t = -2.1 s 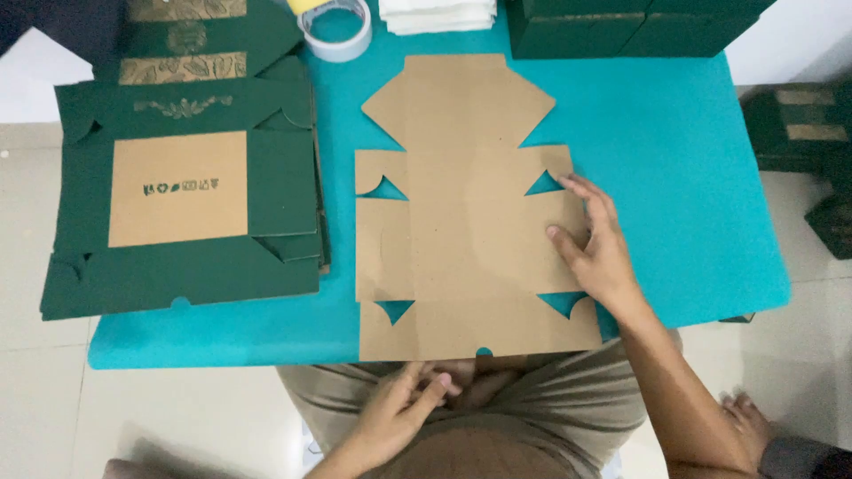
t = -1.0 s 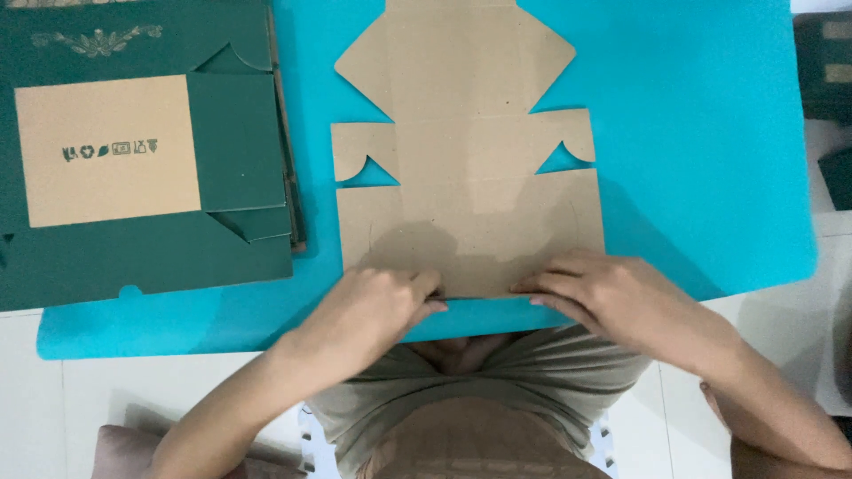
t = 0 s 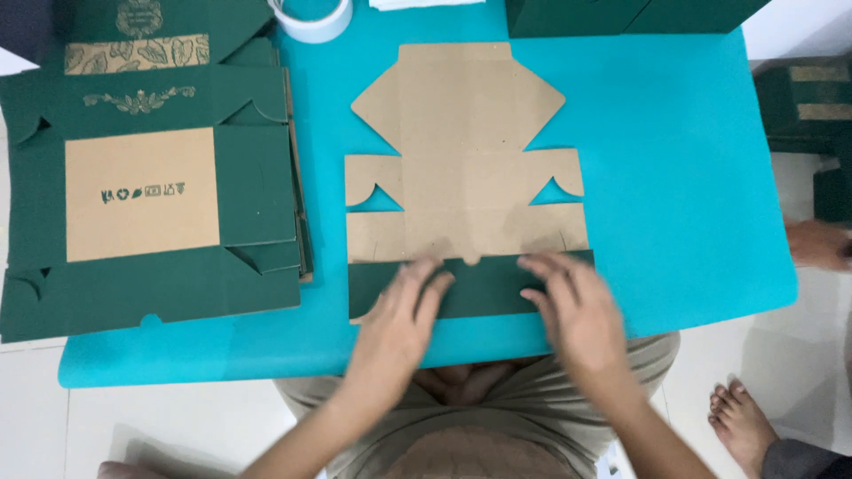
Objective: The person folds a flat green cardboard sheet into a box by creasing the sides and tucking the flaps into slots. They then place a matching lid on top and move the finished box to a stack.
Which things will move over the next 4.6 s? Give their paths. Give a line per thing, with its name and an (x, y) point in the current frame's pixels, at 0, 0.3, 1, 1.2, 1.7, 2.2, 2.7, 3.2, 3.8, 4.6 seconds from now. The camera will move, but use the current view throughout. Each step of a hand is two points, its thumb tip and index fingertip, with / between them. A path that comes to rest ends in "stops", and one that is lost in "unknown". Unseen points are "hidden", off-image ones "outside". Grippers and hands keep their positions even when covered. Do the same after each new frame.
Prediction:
green and brown cardboard box blank: (465, 197) (465, 198) (466, 205) (465, 234) (470, 188) (466, 173) (465, 174) (460, 175) (465, 182) (472, 178)
left hand: (415, 316)/(443, 275) (455, 344)/(460, 285) (465, 361)/(448, 261) (448, 372)/(450, 294) (429, 227)/(420, 226) (413, 171)/(412, 142) (425, 174)/(420, 147) (460, 213)/(428, 160) (465, 170)/(461, 125) (501, 193)/(484, 128)
right hand: (526, 290)/(524, 260) (457, 350)/(460, 291) (497, 341)/(497, 270) (515, 364)/(503, 300) (554, 218)/(530, 211) (512, 164)/(503, 119) (513, 168)/(503, 139) (495, 184)/(483, 141) (474, 241)/(500, 206) (566, 157)/(580, 116)

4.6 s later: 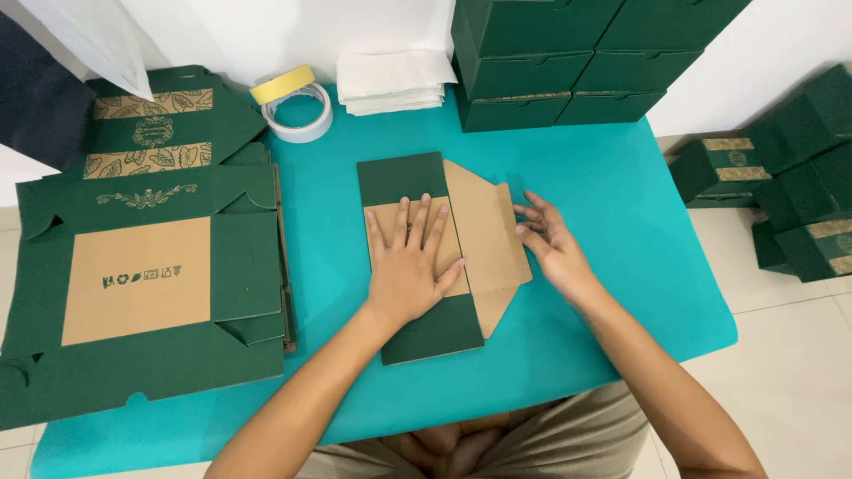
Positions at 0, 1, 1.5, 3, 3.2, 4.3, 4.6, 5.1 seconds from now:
green and brown cardboard box blank: (439, 250) (435, 255) (436, 256) (457, 256) stops
left hand: (465, 262)/(446, 208) (464, 265)/(445, 209) (464, 265)/(446, 211) (363, 305)/(378, 285) (420, 299)/(403, 269) (520, 288)/(523, 275) (523, 290)/(539, 286) (516, 299)/(528, 291)
right hand: (519, 229)/(527, 194) (497, 253)/(487, 215) (504, 306)/(501, 263) (577, 245)/(577, 231) (569, 266)/(560, 271) (575, 276)/(577, 255) (578, 284)/(563, 278) (571, 311)/(547, 288)

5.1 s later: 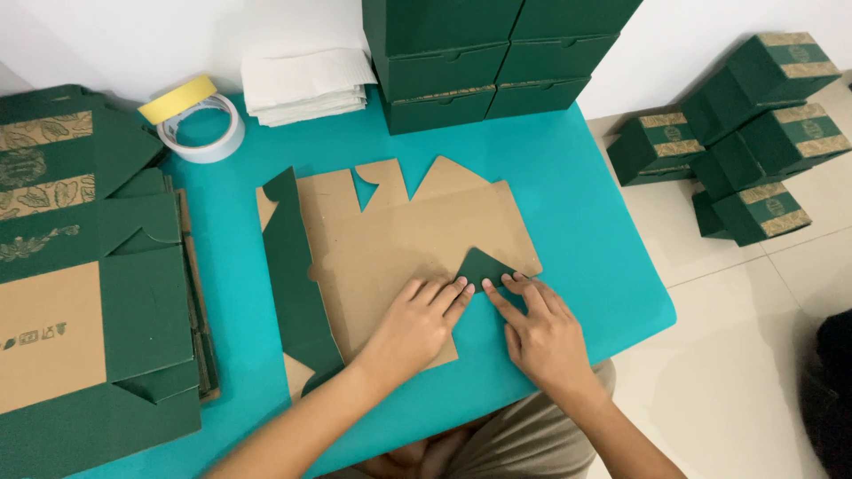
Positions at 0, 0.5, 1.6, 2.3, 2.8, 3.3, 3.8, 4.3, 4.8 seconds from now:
green and brown cardboard box blank: (394, 263) (391, 266) (390, 261) (387, 259) (385, 258) (386, 260) (379, 269) (366, 273) (359, 271)
left hand: (453, 309)/(466, 299) (487, 345)/(470, 297) (400, 307)/(377, 265) (419, 352)/(414, 313) (414, 365)/(406, 318) (383, 366)/(384, 337) (366, 399)/(311, 335) (346, 403)/(296, 336) (317, 329)/(274, 295)
right hand: (513, 313)/(488, 292) (509, 307)/(492, 283) (461, 333)/(435, 308) (455, 345)/(430, 308) (442, 345)/(417, 309) (435, 343)/(403, 313) (441, 340)/(423, 307) (385, 404)/(374, 337) (370, 321)/(374, 298)

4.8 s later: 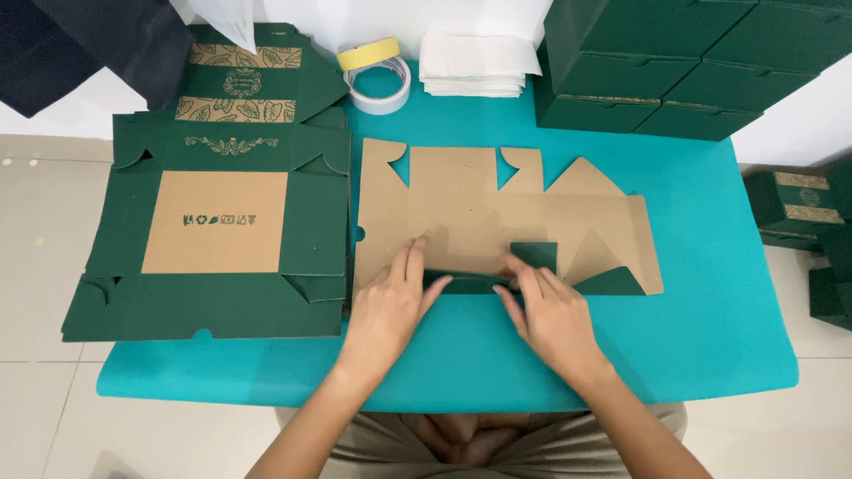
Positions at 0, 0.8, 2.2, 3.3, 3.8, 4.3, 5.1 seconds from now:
green and brown cardboard box blank: (502, 239) (502, 235) (519, 231) (520, 222) (519, 222) (518, 222) (540, 244)
left hand: (452, 281)/(423, 240) (451, 325)/(453, 288) (399, 360)/(405, 304) (399, 271)/(384, 237) (433, 315)/(415, 276) (440, 317)/(394, 281) (490, 317)/(481, 265)
right hand: (497, 288)/(507, 268) (483, 326)/(470, 290) (515, 317)/(507, 285) (449, 308)/(428, 277) (453, 308)/(428, 278) (449, 310)/(428, 278) (621, 329)/(616, 318)

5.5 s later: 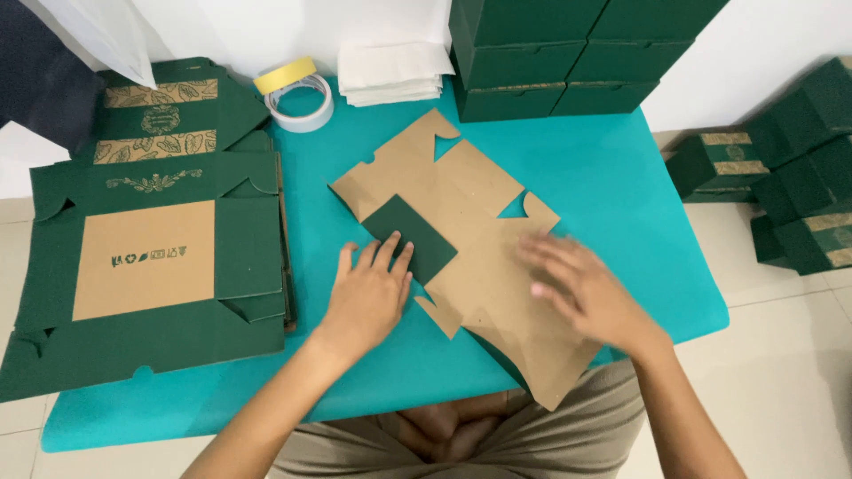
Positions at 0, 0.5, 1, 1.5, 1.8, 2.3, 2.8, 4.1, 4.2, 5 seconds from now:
green and brown cardboard box blank: (473, 253) (470, 275) (466, 281) (464, 275) (453, 278) (485, 250) (490, 233) (475, 215) stops
left hand: (409, 276)/(409, 251) (375, 267)/(400, 253) (355, 264)/(395, 237) (511, 445)/(513, 424) (428, 442)/(430, 431) (423, 380)/(422, 341) (421, 340)/(414, 288) (374, 290)/(387, 260) (381, 294)/(392, 265) (396, 304)/(397, 272)
right hand: (530, 289)/(515, 254) (508, 336)/(506, 297) (470, 285)/(453, 247) (471, 290)/(453, 245) (484, 288)/(468, 252) (508, 303)/(516, 248) (475, 275)/(508, 229) (425, 267)/(421, 260) (436, 281)/(418, 264) (429, 289)/(406, 265)

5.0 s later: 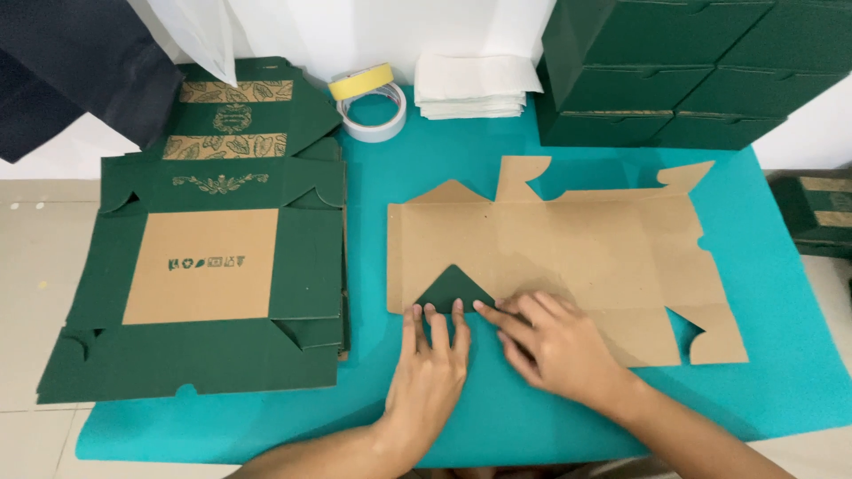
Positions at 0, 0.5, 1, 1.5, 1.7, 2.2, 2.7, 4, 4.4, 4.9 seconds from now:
green and brown cardboard box blank: (552, 253) (553, 255) (554, 252) (553, 250) (552, 250) (551, 250) (525, 267) (522, 260) stops
left hand: (456, 344)/(460, 308) (515, 357)/(506, 304) (519, 295)/(512, 261) (503, 324)/(518, 302) (504, 331)/(520, 304) (502, 333)/(522, 300) (544, 395)/(526, 318) (551, 361)/(569, 316) (583, 346)/(590, 314) (603, 345)/(612, 320)
right hand: (500, 335)/(476, 305) (574, 345)/(555, 291) (559, 315)/(558, 281) (559, 306)/(544, 300) (574, 310)/(541, 305) (599, 309)/(555, 302) (606, 406)/(596, 308) (624, 332)/(591, 317) (635, 328)/(605, 320) (686, 319)/(655, 309)

